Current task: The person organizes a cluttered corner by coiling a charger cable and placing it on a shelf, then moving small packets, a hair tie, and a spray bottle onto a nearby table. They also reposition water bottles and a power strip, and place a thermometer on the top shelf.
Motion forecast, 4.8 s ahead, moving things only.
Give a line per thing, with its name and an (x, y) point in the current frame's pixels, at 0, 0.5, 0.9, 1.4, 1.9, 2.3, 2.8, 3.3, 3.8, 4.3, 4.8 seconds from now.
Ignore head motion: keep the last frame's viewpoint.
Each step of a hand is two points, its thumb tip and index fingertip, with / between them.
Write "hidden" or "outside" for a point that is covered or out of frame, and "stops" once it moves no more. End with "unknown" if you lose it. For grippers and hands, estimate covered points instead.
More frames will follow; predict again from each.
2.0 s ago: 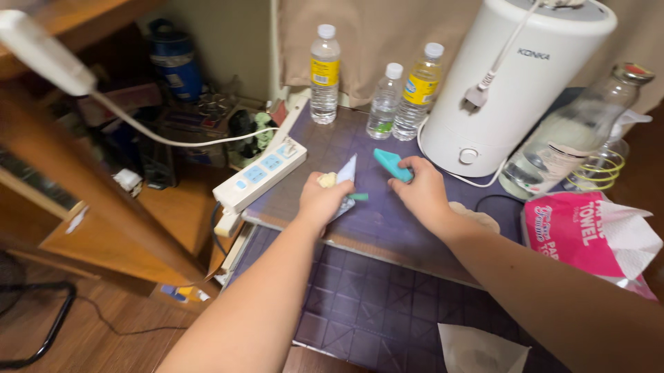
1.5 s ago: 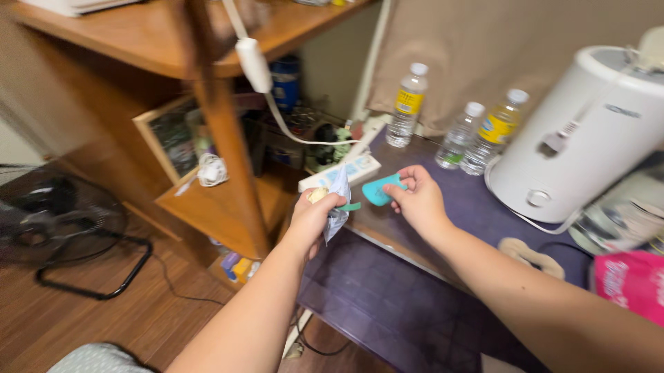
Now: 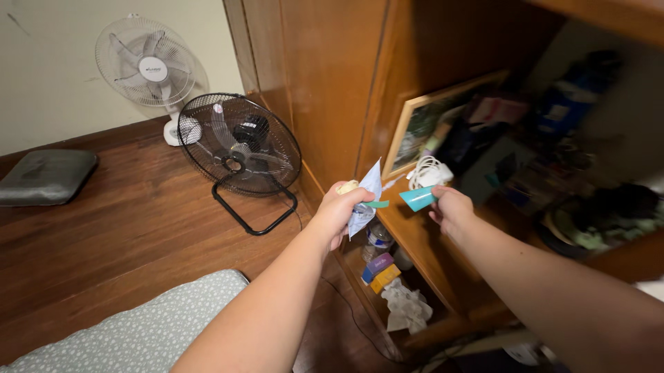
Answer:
small teal tube: (418, 198) (403, 194) (401, 193) (389, 197) stops
bunch of small packets and wrappers: (365, 199) (347, 195) (344, 201) (343, 233) (356, 270) (390, 289) (421, 286) (416, 288) (402, 312) hidden hidden
left hand: (370, 196)/(361, 184) (351, 193)/(343, 185) (348, 200)/(339, 192) (352, 242)/(337, 225) (353, 298)/(330, 265) (348, 274)/(356, 272) (357, 269)/(367, 268) (356, 273)/(364, 272) (322, 267)/(344, 268) (315, 273)/(366, 265) (474, 335)/(550, 327)
right hand: (434, 189)/(433, 188) (416, 185)/(415, 185) (415, 182)/(424, 182) (345, 229)/(330, 233) (354, 278)/(352, 272) (386, 289)/(386, 288) (411, 292)/(422, 291) (409, 294)/(421, 292) (395, 279)/(382, 274) (475, 297)/(415, 277) outside

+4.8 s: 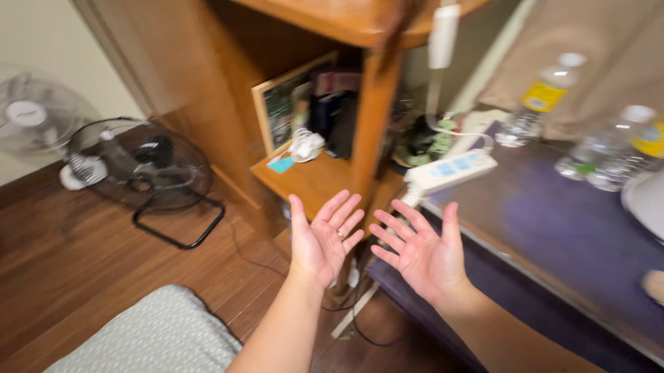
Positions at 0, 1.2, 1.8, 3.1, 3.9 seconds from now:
fluffy beige scrunchie: (655, 286) outside (553, 168) (426, 124) (416, 146)
left hand: (290, 196)/(348, 189) (501, 189)/(543, 196) (477, 146)/(494, 164) (427, 126)/(407, 131) (403, 134)/(389, 151)
right hand: (457, 202)/(393, 202) (659, 306)/outside (556, 173)/(545, 164) (433, 135)/(432, 130) (417, 144)/(414, 134)

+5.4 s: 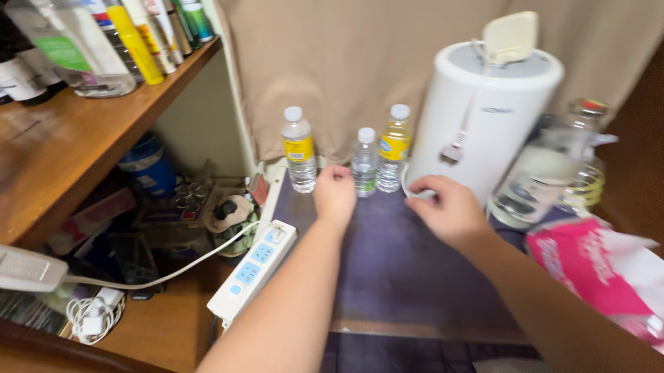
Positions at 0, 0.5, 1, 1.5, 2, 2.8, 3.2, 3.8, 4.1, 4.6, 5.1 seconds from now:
pink paper towel pack: (591, 271) (598, 302) outside (650, 306) outside stops
glass bottle with gold and red lid: (543, 171) (543, 171) (543, 171) (543, 171) (543, 171) (549, 178) (558, 179) (589, 172) (586, 173) (589, 165) (589, 165)
clear spray bottle with yellow rings: (585, 178) (585, 178) (585, 178) (585, 178) (585, 178) (586, 198) (609, 200) (629, 205) (624, 210) (636, 205) (629, 200)
left hand: (346, 175)/(346, 173) (455, 245)/(454, 246) (499, 294)/(504, 285) (508, 299)/(510, 296) (510, 279)/(504, 268) (557, 217)/(515, 187) (576, 212)/(520, 178) (589, 201)/(554, 185) (583, 199)/(549, 179) (564, 190)/(561, 187) (422, 190)/(417, 189)
right hand: (413, 202)/(416, 191) (581, 290)/(645, 268) outside outside (651, 219)/outside (598, 163)/(602, 145) (644, 167)/outside (660, 185)/outside (656, 189)/outside outside (551, 173)/(557, 161)

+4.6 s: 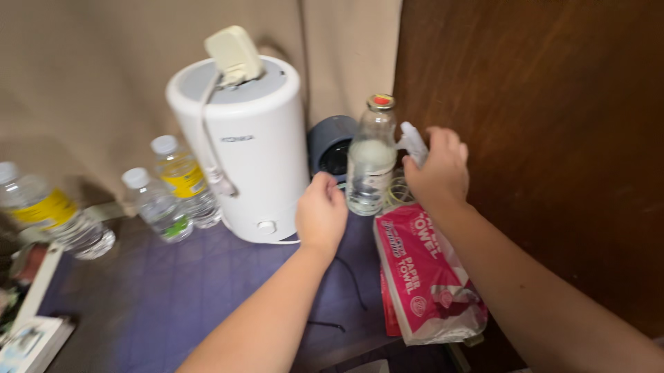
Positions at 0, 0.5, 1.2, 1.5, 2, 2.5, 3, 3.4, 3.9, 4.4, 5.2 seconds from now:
small water bottle with green label: (158, 206) (158, 206) (152, 207) (154, 209) (148, 233) (258, 239) (331, 214) (350, 207) (346, 197) stops
water bottle with yellow label: (186, 182) (186, 182) (168, 187) (183, 188) (194, 231) (318, 202) (329, 162) (321, 167) stops
left hand: (334, 188)/(333, 184) (184, 231)/(179, 230) (144, 193)/(110, 167) (143, 193)/(130, 183) (135, 212)/(114, 207) (254, 219)/(235, 196) (337, 200)/(324, 177) (355, 195)/(346, 172) (333, 186)/(331, 159) (132, 191)/(127, 184) (62, 202)/(11, 193)
right hand: (409, 157)/(427, 132) (282, 189)/(280, 176) (157, 199)/(142, 150) (160, 177)/(152, 138) (169, 211)/(166, 187) (314, 174)/(315, 154) (327, 154)/(323, 134) (367, 159)/(360, 154) (363, 185)/(363, 165) (231, 223)/(228, 207) (232, 229)/(229, 218)

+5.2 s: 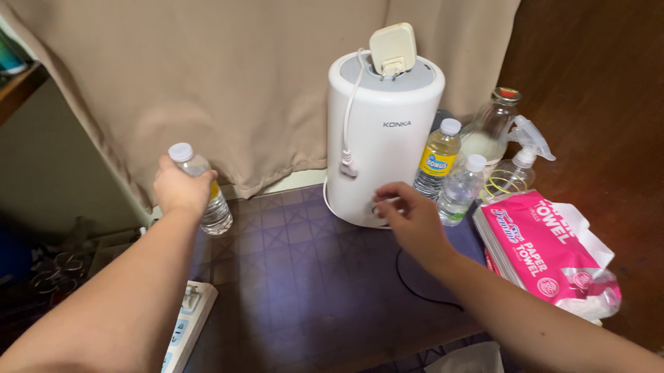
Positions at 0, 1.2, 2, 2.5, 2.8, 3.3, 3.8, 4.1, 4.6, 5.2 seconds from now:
pink paper towel pack: (546, 254) (579, 266) (574, 268) (586, 264) (569, 241) stops
water bottle with yellow label: (200, 190) (489, 192) (515, 177) (507, 179) stops
white Konka humidifier: (381, 140) (381, 140) (381, 140) (381, 140) (381, 140) (381, 140) (384, 136) (370, 136) (362, 139) (364, 138)
thin black headband: (420, 280) (420, 280) (420, 280) (420, 280) (420, 280) (420, 280) (420, 280) (420, 280) (420, 280) (432, 257)
left hand: (215, 174)/(176, 163) (531, 186)/(500, 156) (534, 173)/(523, 131) (442, 242)/(437, 231) (355, 235)/(347, 232) (311, 183)/(309, 195) (328, 168)/(338, 179) (317, 167)/(327, 178) (312, 176)/(316, 189) (354, 238)/(343, 243)
right hand: (383, 205)/(379, 195) (513, 275)/(526, 223) (526, 281)/(531, 228) (502, 262)/(510, 223) (457, 248)/(455, 231) (426, 187)/(417, 198) (415, 179)/(406, 192) (404, 178)/(394, 191) (398, 197)/(392, 197) (460, 244)/(461, 238)

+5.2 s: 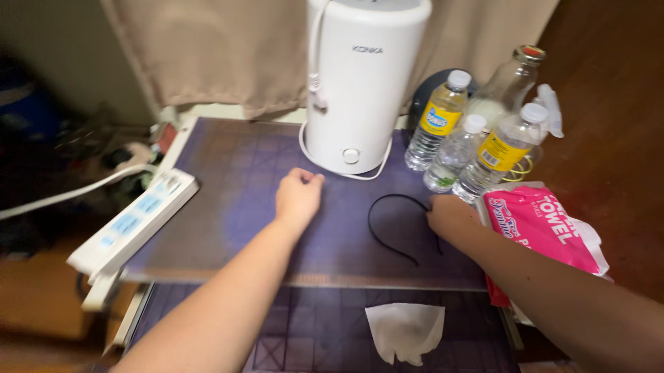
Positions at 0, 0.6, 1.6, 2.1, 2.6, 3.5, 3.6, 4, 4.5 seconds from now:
thin black headband: (403, 225) (335, 219) (86, 167) (67, 136) (108, 128) (94, 135) (91, 134) (65, 141) (36, 138)
left hand: (319, 177)/(309, 181) (303, 219)/(298, 233) (74, 199)/(90, 197) (39, 152)/(60, 145) outside/(35, 116) (20, 150)/(81, 140) (18, 151)/(78, 141) (21, 162)/(82, 152) (30, 171)/(91, 164)
right hand: (429, 215)/(433, 210) (363, 193)/(368, 194) (215, 158)/(215, 163) (181, 143)/(181, 147) (160, 138)/(160, 140) (157, 139)/(161, 143) (156, 138)/(160, 142) (157, 142)/(159, 146) (152, 159)/(152, 158)

